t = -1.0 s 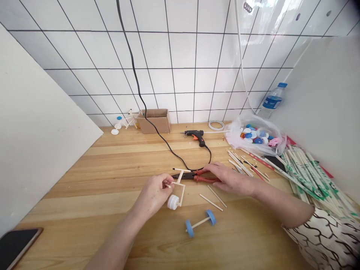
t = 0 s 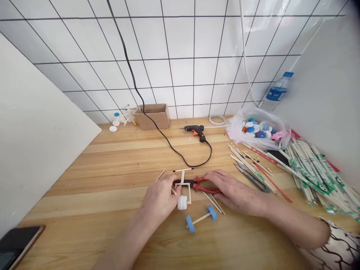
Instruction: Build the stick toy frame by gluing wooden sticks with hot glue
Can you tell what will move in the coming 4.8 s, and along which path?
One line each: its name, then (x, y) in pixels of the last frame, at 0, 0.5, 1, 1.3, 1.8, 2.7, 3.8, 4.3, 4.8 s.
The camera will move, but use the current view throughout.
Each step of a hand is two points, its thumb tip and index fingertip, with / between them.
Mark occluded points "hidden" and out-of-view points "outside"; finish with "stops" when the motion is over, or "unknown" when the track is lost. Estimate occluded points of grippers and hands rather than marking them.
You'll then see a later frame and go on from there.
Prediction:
red-handled pliers: (197, 184) (197, 184) (197, 184) (197, 184) (197, 184) (188, 185) stops
short wooden stick: (174, 191) (171, 174) (175, 178) (175, 178) (175, 178) (177, 176) (181, 177) stops
left hand: (177, 186)/(180, 184) (175, 172)/(180, 174) (180, 177)/(185, 182) (179, 177)/(184, 183) (180, 178)/(185, 183) (174, 182)/(180, 169) (176, 182)/(183, 184) stops
right hand: (215, 194)/(199, 183) (214, 194)/(199, 183) (211, 193)/(198, 182) (213, 193)/(199, 182) (213, 193)/(199, 182) (183, 183)/(181, 185) (180, 182)/(179, 185) stops

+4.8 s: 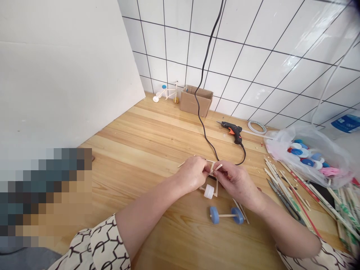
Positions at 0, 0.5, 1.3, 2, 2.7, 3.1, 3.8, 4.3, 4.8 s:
short wooden stick: (218, 167) (219, 166) (219, 168) (218, 168) (215, 169) (214, 169) (208, 170) (211, 164) (209, 159)
left hand: (206, 172)/(212, 177) (206, 172)/(210, 174) (206, 172)/(212, 176) (206, 171)/(213, 176) (206, 172)/(211, 176) (205, 174)/(210, 174) (211, 171)/(213, 174) (220, 168)/(217, 170) (214, 158)/(212, 163)
right hand: (216, 172)/(213, 176) (216, 171)/(214, 175) (217, 173)/(212, 175) (217, 172)/(212, 176) (216, 173)/(211, 175) (216, 173)/(212, 175) (220, 172)/(215, 170) (221, 164)/(218, 168) (233, 130)/(235, 130)

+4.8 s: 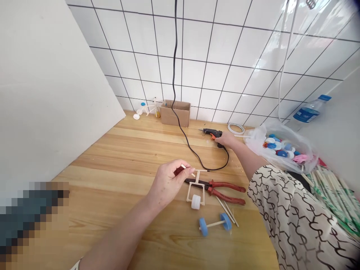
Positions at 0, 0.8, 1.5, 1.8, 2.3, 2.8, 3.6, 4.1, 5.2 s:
black hot glue gun: (215, 134) (248, 129) (224, 167) (220, 171) (217, 171) stops
left hand: (192, 168)/(192, 173) (192, 172)/(191, 178) (190, 172)/(190, 178) (192, 173)/(191, 178) (191, 173)/(192, 180) (190, 180)/(191, 188) stops
right hand: (214, 135)/(216, 134) (247, 135)/(245, 139) (231, 180)/(216, 171) (229, 183)/(213, 173) (225, 184)/(211, 173) stops

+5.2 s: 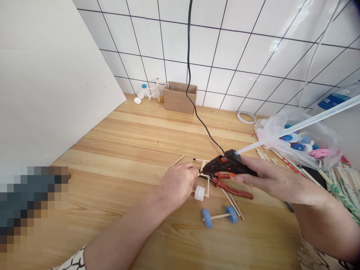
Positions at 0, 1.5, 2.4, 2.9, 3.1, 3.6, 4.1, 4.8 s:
short wooden stick: hidden hidden (192, 164) (198, 167) (199, 167) (198, 167) (200, 168) (202, 170)
black hot glue gun: (227, 164) (228, 164) (233, 162) stops
left hand: (195, 173)/(196, 181) (195, 173)/(196, 182) (194, 165)/(201, 161) (199, 168)/(205, 167) (199, 168)/(206, 168) (200, 168)/(206, 168) (200, 169)/(208, 170) (203, 168)/(211, 171)
right hand: (236, 178)/(220, 165) (239, 178)/(221, 164) (244, 176)/(223, 163) (246, 176)/(224, 164) (245, 176)/(224, 163) stops

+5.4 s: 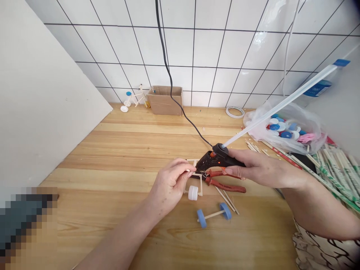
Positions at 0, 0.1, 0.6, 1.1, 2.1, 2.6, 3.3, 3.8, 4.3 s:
black hot glue gun: (217, 158) (217, 158) (216, 158) (217, 158) (216, 155) (215, 153) (216, 156) (217, 158) (224, 146)
right hand: (225, 171)/(208, 161) (225, 171)/(208, 160) (223, 172)/(207, 161) (224, 172)/(209, 162) (222, 167)/(206, 156) (221, 165)/(211, 161) (223, 169)/(209, 160) (224, 173)/(207, 162) (230, 159)/(219, 153)

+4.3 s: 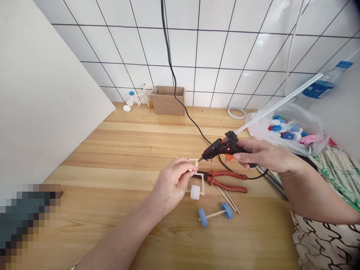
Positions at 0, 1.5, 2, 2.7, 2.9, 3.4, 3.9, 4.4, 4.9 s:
short wooden stick: (192, 170) (193, 170) (194, 170) (194, 173) (193, 174) (192, 175) (194, 174) (194, 175) (194, 177)
black hot glue gun: (227, 146) (211, 126) stops
left hand: (191, 170)/(200, 173) (191, 170)/(200, 173) (193, 170)/(201, 170) (183, 172)/(187, 175) (187, 174)/(191, 174) (188, 173)/(194, 173) (187, 174)/(196, 173) (190, 176)/(194, 178) (190, 176)/(194, 179)
right hand: (233, 159)/(221, 153) (212, 131)/(213, 130) (199, 173)/(196, 168) (192, 173)/(191, 176) (193, 175)/(191, 175) (194, 174)/(189, 177) (193, 174)/(190, 178) (194, 176)/(190, 179) (195, 177)/(190, 182)

